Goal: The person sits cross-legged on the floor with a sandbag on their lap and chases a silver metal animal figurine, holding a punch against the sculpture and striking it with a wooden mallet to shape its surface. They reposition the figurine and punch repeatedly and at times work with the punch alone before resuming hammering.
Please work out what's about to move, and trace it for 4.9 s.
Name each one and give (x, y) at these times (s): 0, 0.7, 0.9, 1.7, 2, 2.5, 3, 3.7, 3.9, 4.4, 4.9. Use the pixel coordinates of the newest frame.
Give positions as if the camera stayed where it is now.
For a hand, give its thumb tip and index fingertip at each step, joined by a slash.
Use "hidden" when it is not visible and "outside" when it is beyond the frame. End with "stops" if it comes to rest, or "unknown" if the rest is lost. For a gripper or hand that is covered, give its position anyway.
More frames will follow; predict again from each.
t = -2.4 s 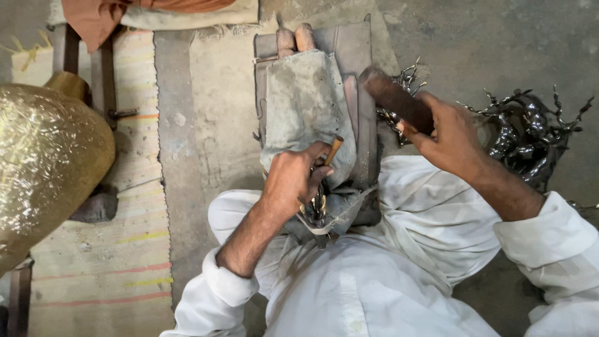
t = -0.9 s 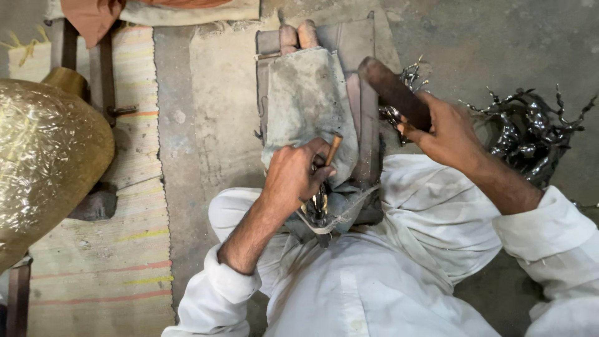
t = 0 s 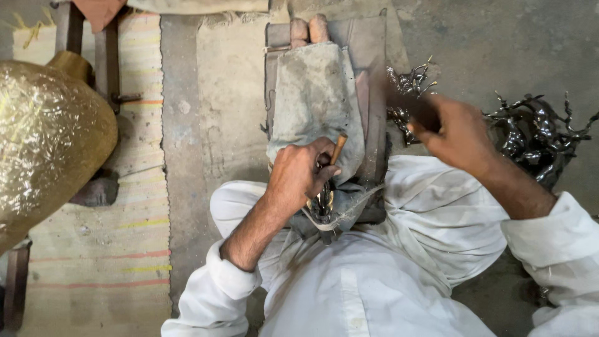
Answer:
dark wooden mallet stick: (417, 107) (415, 123) (418, 122) (426, 115) (426, 133) (418, 146) (403, 144) (422, 108) (421, 104) (410, 82) (417, 114)
thin punch with brown handle: (334, 158) (336, 158) (338, 161) (338, 163) (338, 163) (294, 147) (323, 167) (329, 166) (330, 166) (326, 167) (333, 170)
left hand: (338, 171)/(332, 150) (339, 172)/(332, 157) (341, 174)/(336, 156) (339, 177)/(334, 163) (339, 177)/(334, 162) (305, 159)/(296, 142) (330, 176)/(318, 155) (336, 174)/(322, 154) (336, 174)/(323, 154) (333, 175)/(320, 154) (339, 178)/(327, 162)
right hand: (412, 132)/(415, 111) (414, 134)/(418, 116) (415, 139)/(417, 120) (422, 139)/(429, 126) (423, 140)/(428, 118) (421, 165)/(423, 147) (399, 168)/(403, 154) (420, 122)/(403, 93) (422, 120)/(409, 93) (426, 109)/(418, 79) (417, 130)/(402, 103)

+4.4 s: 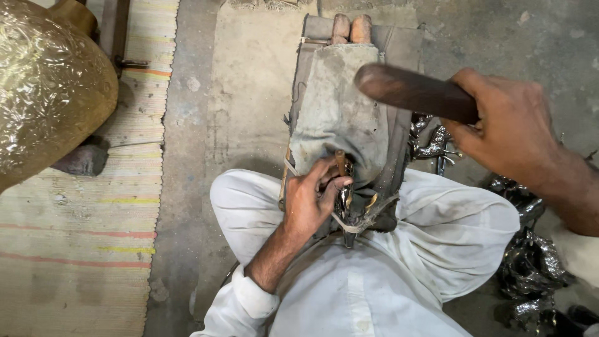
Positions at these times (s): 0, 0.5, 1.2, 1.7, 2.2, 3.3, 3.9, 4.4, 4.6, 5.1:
dark wooden mallet stick: (440, 98) (440, 131) (436, 121) (448, 119) (451, 80) (447, 117) (438, 105) (448, 80) (461, 108) (443, 124)
right hand: (450, 127)/(449, 97) (437, 146)/(427, 118) (445, 138)/(437, 117) (447, 134)/(442, 107) (438, 118)/(447, 91) (446, 133)/(435, 105) (451, 130)/(441, 104) (447, 111)/(449, 86) (451, 121)/(432, 103) (444, 140)/(431, 111)

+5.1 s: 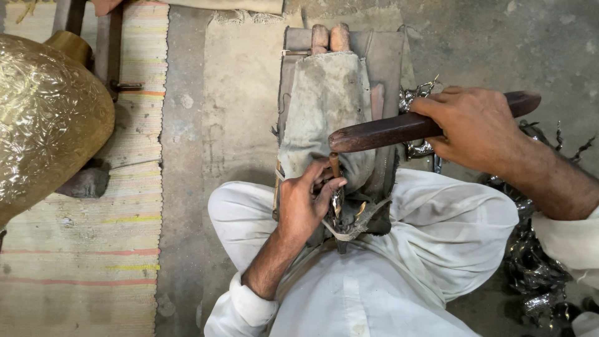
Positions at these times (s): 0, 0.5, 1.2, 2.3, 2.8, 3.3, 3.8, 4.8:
dark wooden mallet stick: (431, 123) (418, 112) (430, 117) (416, 101) (428, 113) (405, 99) (419, 104) (432, 103)
thin punch with brown handle: (336, 172) (337, 172) (338, 170) (327, 165) (322, 162) (333, 165) stops
left hand: (341, 180)/(329, 160) (344, 177)/(332, 159) (345, 175)/(332, 159) (336, 173)/(320, 158) (332, 169)/(319, 157) (342, 171)/(326, 157) stops
right hand: (434, 139)/(418, 111) (425, 135)/(420, 110) (433, 131)/(422, 106) (417, 111)/(404, 90) (425, 131)/(412, 111) (409, 125)/(409, 103) (425, 117)/(415, 99) (435, 121)/(416, 96)

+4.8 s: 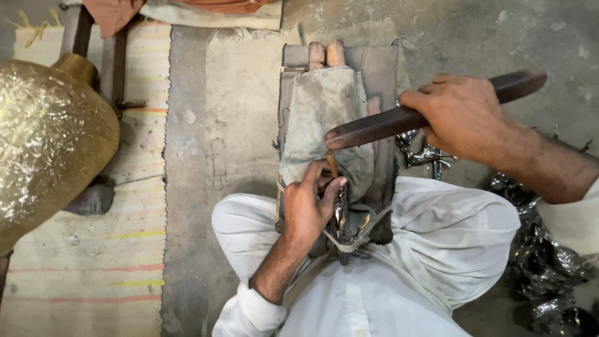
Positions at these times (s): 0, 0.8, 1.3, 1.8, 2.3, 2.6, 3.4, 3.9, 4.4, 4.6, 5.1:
dark wooden mallet stick: (429, 112) (419, 124) (424, 109) (431, 112) (433, 108) (431, 106) (403, 121) (410, 113) (430, 103) (429, 105) (422, 98)
thin punch with brown handle: (334, 172) (337, 169) (337, 164) (338, 164) (339, 163) (332, 163) (335, 162) stops
left hand: (344, 179)/(331, 167) (346, 176)/(331, 164) (346, 173)/(332, 160) (347, 172)/(333, 159) (348, 172)/(334, 157) (341, 171)/(326, 157) (345, 171)/(331, 157) (345, 167)/(330, 153) stops
right hand: (432, 130)/(412, 106) (417, 141)/(404, 122) (429, 128)/(409, 104) (432, 127)/(411, 106) (432, 123)/(416, 97) (426, 127)/(409, 100) (405, 143)/(409, 125) (408, 131)/(396, 107) (424, 120)/(401, 98) (422, 122)/(402, 97) (423, 117)/(410, 99)

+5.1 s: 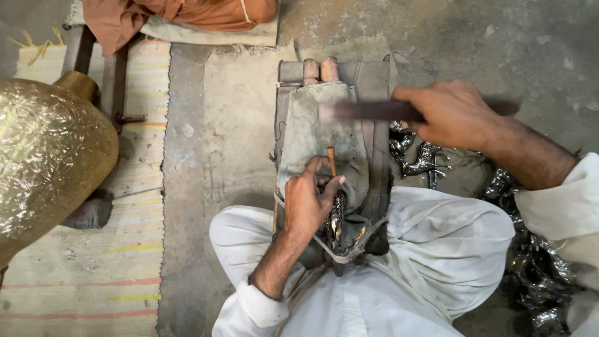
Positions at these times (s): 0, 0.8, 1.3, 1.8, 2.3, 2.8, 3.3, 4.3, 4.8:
dark wooden mallet stick: (414, 110) (409, 112) (425, 117) (406, 131) (416, 119) (420, 111) (413, 105) (399, 155) (424, 166)
thin punch with brown handle: (333, 169) (328, 170) (327, 170) (331, 168) (331, 167) (332, 166) (332, 168) (312, 161) (354, 165)
left hand: (342, 178)/(329, 164) (338, 178)/(324, 166) (338, 177)/(325, 168) (342, 175)/(327, 163) (341, 176)/(326, 164) (342, 175)/(329, 163) (343, 175)/(329, 161) (321, 170)/(316, 151) (355, 178)/(360, 155)
right hand: (416, 129)/(402, 112) (406, 128)/(384, 109) (416, 135)/(390, 122) (406, 147)/(395, 129) (411, 132)/(385, 112) (413, 126)/(391, 110) (410, 125)/(391, 108) (394, 182)/(401, 165) (413, 190)/(415, 174)

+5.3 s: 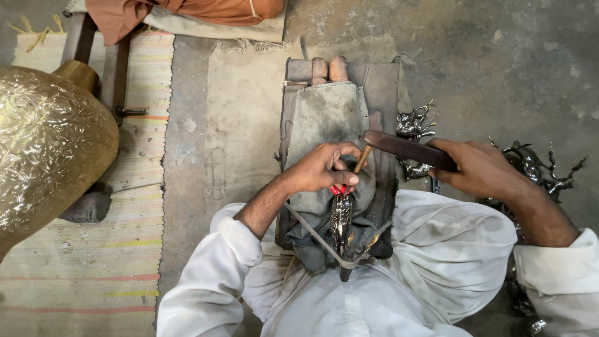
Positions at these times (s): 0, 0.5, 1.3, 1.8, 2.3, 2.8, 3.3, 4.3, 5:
thin punch with brown handle: (358, 167) (355, 167) (352, 168) (345, 160) (350, 169) (351, 169) (350, 170) (350, 169) (336, 159)
left hand: (358, 181)/(363, 160) (355, 180)/(360, 161) (353, 180)/(362, 163) (346, 173)/(351, 157) (347, 182)/(355, 163) (347, 182)/(356, 164) (348, 182)/(357, 165) (348, 181)/(357, 165) (339, 169)/(343, 152)
right hand: (432, 170)/(432, 147) (434, 168)/(433, 147) (431, 172)/(427, 148) (435, 177)/(428, 158) (421, 168)/(424, 146) (432, 165)/(429, 144) (430, 164)/(434, 144) (430, 162)/(429, 142) (423, 175)/(424, 154)

